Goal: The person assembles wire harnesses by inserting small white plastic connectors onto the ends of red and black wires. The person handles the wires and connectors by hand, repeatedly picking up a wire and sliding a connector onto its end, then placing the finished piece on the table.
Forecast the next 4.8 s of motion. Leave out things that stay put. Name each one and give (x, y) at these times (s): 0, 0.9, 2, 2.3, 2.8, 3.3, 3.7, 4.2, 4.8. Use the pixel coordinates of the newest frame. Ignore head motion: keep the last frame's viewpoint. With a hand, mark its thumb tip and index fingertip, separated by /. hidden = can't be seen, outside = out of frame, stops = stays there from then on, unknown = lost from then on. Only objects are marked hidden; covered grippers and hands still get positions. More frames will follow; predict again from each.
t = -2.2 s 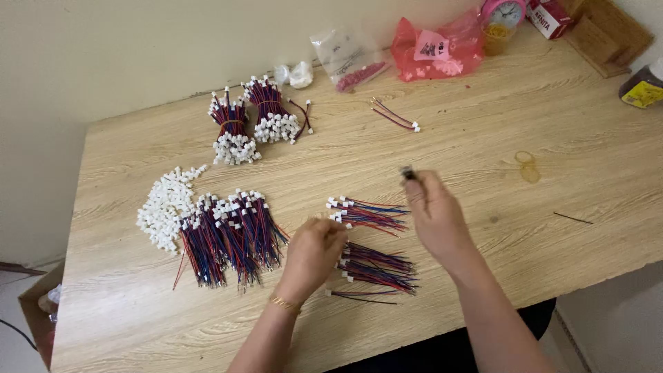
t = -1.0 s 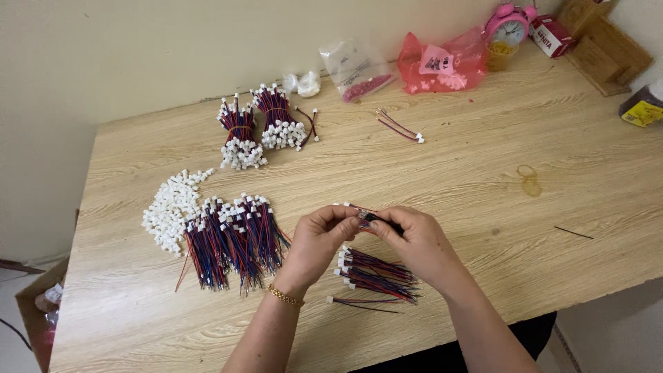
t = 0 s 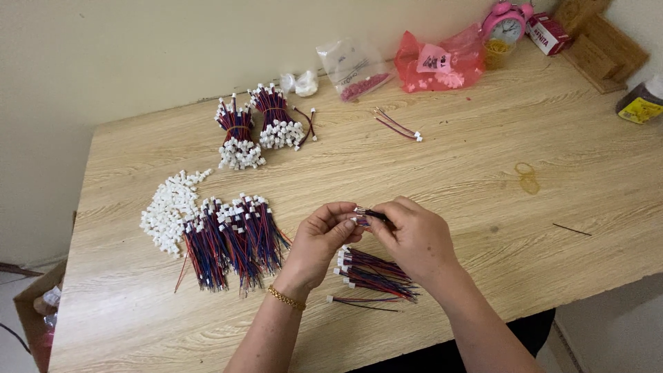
bunch of black wires: (375, 214) (376, 219) (391, 208) (387, 213) (382, 214) (384, 213) (381, 215) (373, 218) (396, 197)
wire harness with white connector: (354, 220) (356, 220) (373, 248) hidden hidden hidden hidden hidden hidden
wire harness with white connector: hidden hidden (354, 225) (355, 217) (359, 216) (358, 219) (360, 220) (358, 220) (377, 246)
left hand: (353, 222)/(354, 207) (356, 223)/(356, 207) (357, 235)/(352, 230) (355, 226)/(355, 215) (360, 222)/(361, 215) (352, 220)/(357, 211) (354, 221)/(359, 213) (356, 225)/(360, 217) (348, 204)/(348, 197)
right hand: (370, 220)/(373, 213) (370, 224)/(373, 221) (385, 212)/(384, 215) (380, 214)/(375, 221) (372, 220)/(371, 220) (371, 221)/(373, 219) (372, 223)/(377, 219) (361, 225)/(364, 222) (397, 203)/(394, 209)

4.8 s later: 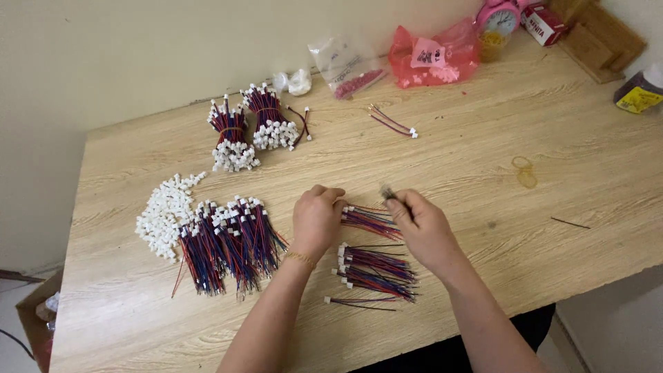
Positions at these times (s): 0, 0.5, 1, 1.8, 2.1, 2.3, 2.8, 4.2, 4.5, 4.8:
bunch of black wires: (390, 195) (383, 201) (378, 215) (378, 215) (377, 216) (377, 216) (373, 215) (400, 186) (384, 198) (388, 202)
wire harness with white connector: (354, 206) (354, 196) (355, 215) (353, 218) (354, 218) (354, 218) (356, 215) (368, 247) (368, 247) hidden
left hand: (342, 203)/(342, 195) (342, 198)/(344, 192) (358, 218)/(362, 211) (346, 212)/(358, 211) (346, 211)/(357, 212) (345, 210)/(357, 212) (349, 212)/(358, 212) (341, 253)/(347, 244) (355, 211)/(352, 203) (355, 209)/(352, 206)
right hand: (390, 200)/(388, 207) (385, 205)/(380, 206) (370, 223)/(370, 218) (366, 220)/(369, 218) (368, 219)/(370, 220) (366, 221)/(370, 221) (366, 218)/(371, 217) (401, 189)/(394, 199) (386, 206)/(384, 209) (389, 207)/(385, 211)

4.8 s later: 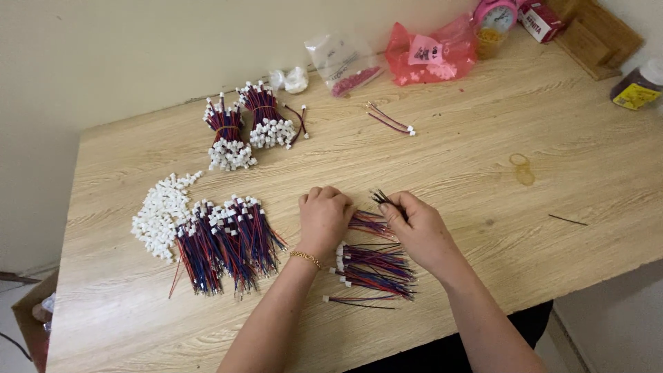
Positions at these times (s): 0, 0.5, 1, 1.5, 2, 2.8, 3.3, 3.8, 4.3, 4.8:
bunch of black wires: (385, 201) (378, 206) (385, 205) (376, 210) (376, 209) (374, 213) (369, 213) (382, 199) (382, 195) (385, 206)
wire harness with white connector: (357, 211) (354, 184) (356, 193) (356, 209) (352, 211) (353, 216) (353, 215) (360, 225) (367, 245) hidden
left hand: (353, 208)/(350, 205) (340, 201)/(340, 195) (344, 201)/(342, 199) (354, 210)/(357, 204) (345, 206)/(357, 204) (346, 208)/(357, 209) (348, 210)/(358, 210) (342, 231)/(348, 224) (337, 205)/(334, 199) (340, 203)/(337, 194)
right hand: (387, 206)/(383, 210) (376, 211)/(372, 215) (384, 211)/(378, 210) (374, 220)/(371, 217) (367, 212)/(368, 208) (366, 219)/(370, 214) (361, 218)/(361, 216) (378, 214)/(369, 214) (384, 202)/(381, 208) (374, 213)/(374, 212)

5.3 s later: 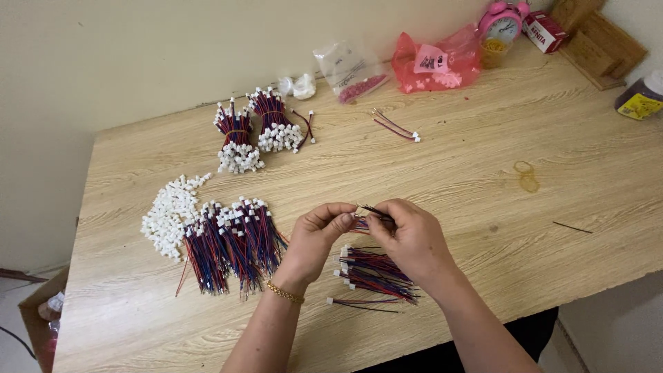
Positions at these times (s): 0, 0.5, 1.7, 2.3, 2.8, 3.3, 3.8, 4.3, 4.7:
bunch of black wires: (378, 212) (377, 215) (374, 215) (372, 217) (399, 193) (389, 202) (379, 208) stops
wire harness with white connector: (356, 216) (356, 217) (354, 219) (358, 217) (371, 247) (373, 248) hidden hidden hidden
left hand: (352, 216)/(355, 207) (351, 216)/(357, 209) (347, 218)/(355, 212) (355, 218)/(356, 211) (349, 248)/(353, 240) (337, 217)/(338, 211) (336, 216)/(335, 212) (356, 217)/(357, 206) (358, 213)/(361, 209)
right hand: (367, 217)/(371, 214) (368, 220)/(372, 216) (368, 224)/(372, 220) (367, 222)/(373, 219) (392, 200)/(382, 208) (388, 208)/(384, 213) (380, 215)/(372, 217) (373, 216)/(369, 215) (371, 215)/(369, 212)

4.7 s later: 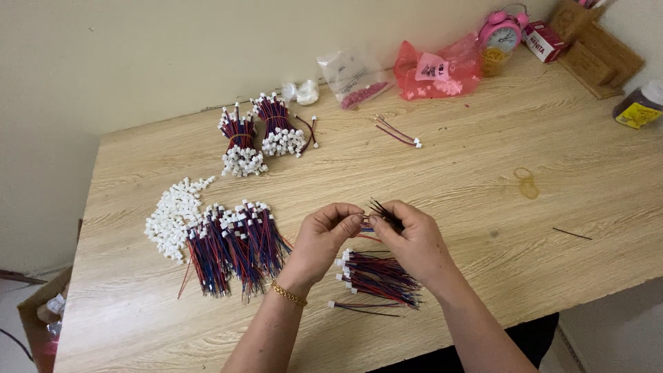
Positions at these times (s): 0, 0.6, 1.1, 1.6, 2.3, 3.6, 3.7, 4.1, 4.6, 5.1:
bunch of black wires: (385, 214) (382, 215) (383, 217) (379, 218) (403, 194) (384, 216) (382, 214) (390, 210) (385, 210) (380, 212)
wire harness with white connector: (364, 218) (360, 218) (362, 221) (363, 223) (374, 250) hidden hidden hidden hidden hidden
wire harness with white connector: hidden hidden hidden hidden (356, 223) (361, 219) (361, 217) (339, 203) (350, 203) (356, 216)
left hand: (361, 216)/(364, 212) (353, 215)/(359, 209) (355, 220)/(361, 214) (361, 222)/(366, 216) (335, 236)/(336, 228) (357, 219)/(360, 213) (354, 217)/(358, 211) (334, 192)/(336, 188) (335, 199)/(339, 191) (348, 216)/(353, 209)
right hand: (374, 218)/(372, 215) (372, 221)/(375, 216) (373, 221)/(377, 218) (370, 224)/(373, 224) (403, 202)/(396, 208) (373, 219)/(371, 214) (371, 219)/(369, 214) (376, 211)/(374, 210) (375, 213)/(373, 212) (365, 216)/(369, 214)

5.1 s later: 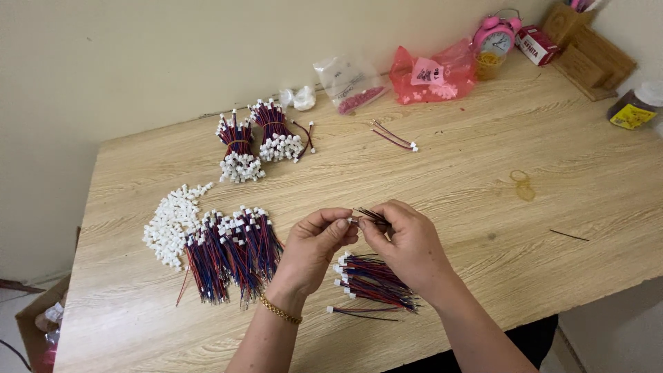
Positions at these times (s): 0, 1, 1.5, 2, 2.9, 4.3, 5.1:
bunch of black wires: (375, 218) (373, 222) (371, 227) (425, 192) (389, 208) (387, 218) (386, 218)
wire harness with white connector: (352, 221) (353, 224) (355, 229) (378, 253) hidden hidden hidden
left hand: (344, 222)/(349, 214) (349, 224)/(352, 216) (351, 230)/(354, 225) (360, 231)/(360, 225) (368, 205)/(368, 188) (359, 222)/(362, 218) (353, 222)/(356, 212)
right hand: (361, 222)/(364, 220) (366, 223)/(368, 228) (363, 227)/(362, 229) (426, 200)/(418, 204) (396, 211)/(390, 218) (371, 222)/(370, 219) (369, 222)/(374, 224)

